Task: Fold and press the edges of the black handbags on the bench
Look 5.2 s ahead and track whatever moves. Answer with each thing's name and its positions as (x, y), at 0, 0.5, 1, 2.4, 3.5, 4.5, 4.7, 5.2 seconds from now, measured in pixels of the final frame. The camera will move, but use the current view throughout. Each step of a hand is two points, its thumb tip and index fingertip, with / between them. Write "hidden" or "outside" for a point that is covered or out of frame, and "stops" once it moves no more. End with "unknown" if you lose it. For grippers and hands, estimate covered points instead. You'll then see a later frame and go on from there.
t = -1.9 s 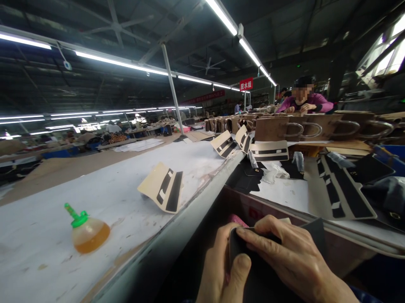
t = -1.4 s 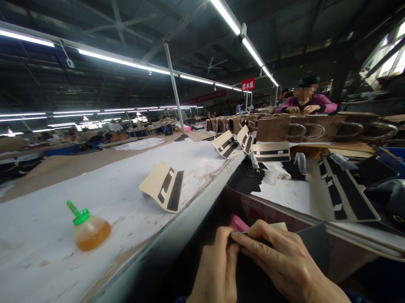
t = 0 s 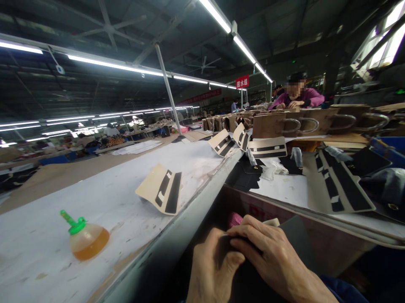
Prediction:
black handbag panel with beige lining and wrapped handle: (258, 274) (257, 271) (251, 260) (256, 258) (251, 254) (246, 240) (253, 244) (262, 250)
left hand: (241, 244)/(238, 249) (233, 242)/(237, 229) (210, 242)/(220, 239) (219, 252)/(229, 237) (227, 246)/(238, 233) (217, 232)/(219, 218) (224, 239)/(228, 221) (233, 245)/(246, 242)
right hand: (236, 235)/(229, 234) (235, 232)/(231, 239) (246, 227)/(247, 232) (248, 218)/(240, 224) (250, 218)/(238, 217) (270, 203)/(272, 208) (269, 203)/(272, 212) (274, 203)/(277, 213)

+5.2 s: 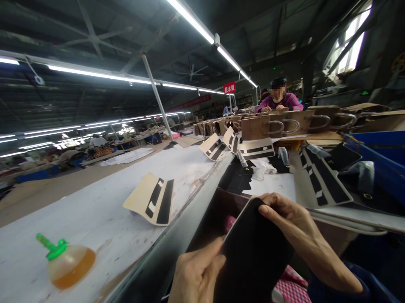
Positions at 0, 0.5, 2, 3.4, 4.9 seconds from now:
black handbag panel with beige lining and wrapped handle: (250, 252) (249, 249) (254, 261) (238, 262) (284, 184)
left hand: (222, 251)/(235, 247) (231, 238)/(234, 218) (235, 240)/(241, 228) (229, 236)/(240, 239) unknown
right hand: (258, 205)/(262, 214) (256, 211)/(259, 222) (256, 220)/(268, 237) (239, 238)/(245, 241) (353, 170)/(349, 177)

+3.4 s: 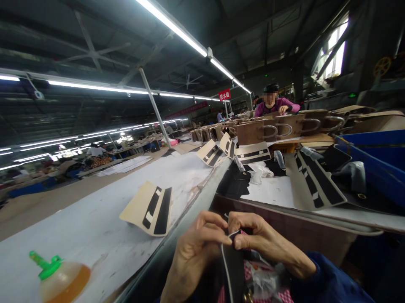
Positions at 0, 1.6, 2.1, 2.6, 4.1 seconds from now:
black handbag panel with beige lining and wrapped handle: (233, 269) (277, 188) outside hidden hidden
black handbag panel with wrapped handle: (235, 183) (235, 183) (235, 183) (232, 185) (224, 260)
right hand: (231, 244)/(239, 247) (338, 172)/(336, 179) (240, 182)/(240, 179) (232, 194)/(233, 191) (239, 233)/(240, 239)

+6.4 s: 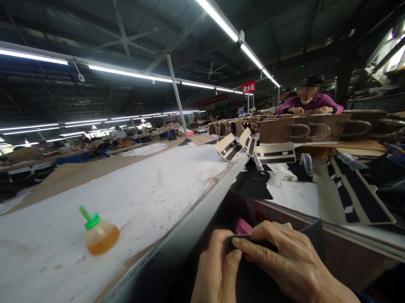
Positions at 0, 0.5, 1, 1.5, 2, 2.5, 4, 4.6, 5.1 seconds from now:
black handbag panel with wrapped handle: (266, 274) (256, 270) (259, 272) (249, 273) (261, 281) (252, 275) (252, 269) (249, 270) (244, 256)
beige lining panel with black strips: (266, 248) (257, 227) (258, 228) (242, 236) (258, 236) (263, 233) (253, 236) (259, 237) (258, 226)
right hand: (255, 255)/(232, 239) (257, 234)/(259, 235) (253, 229)/(255, 234) (244, 235)/(248, 240) (251, 238)/(254, 248) (242, 235)/(245, 241) (262, 232)/(250, 229) (257, 231)/(251, 241) (262, 237)/(253, 222)

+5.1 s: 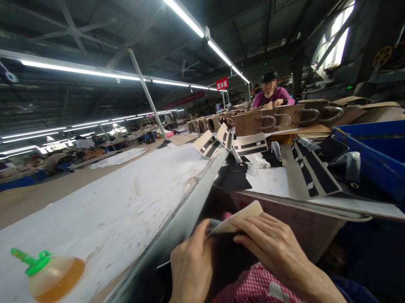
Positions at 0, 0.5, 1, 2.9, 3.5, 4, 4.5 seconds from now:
black handbag panel with wrapped handle: (225, 257) (230, 257) (240, 257) (261, 262) (260, 268) (258, 268) (244, 260)
beige lining panel with black strips: (237, 221) (228, 218) (235, 221) (248, 224) (248, 228) (248, 231) (237, 236)
left hand: (208, 236)/(209, 220) (200, 251)/(210, 234) (205, 256)/(219, 248) (230, 241)/(241, 233) (245, 240)/(241, 225) unknown
right hand: (238, 234)/(229, 220) (248, 211)/(249, 214) (254, 211)/(257, 218) (264, 221)/(271, 239) (259, 227)/(266, 244) (262, 226)/(269, 242) (274, 232)/(251, 230)

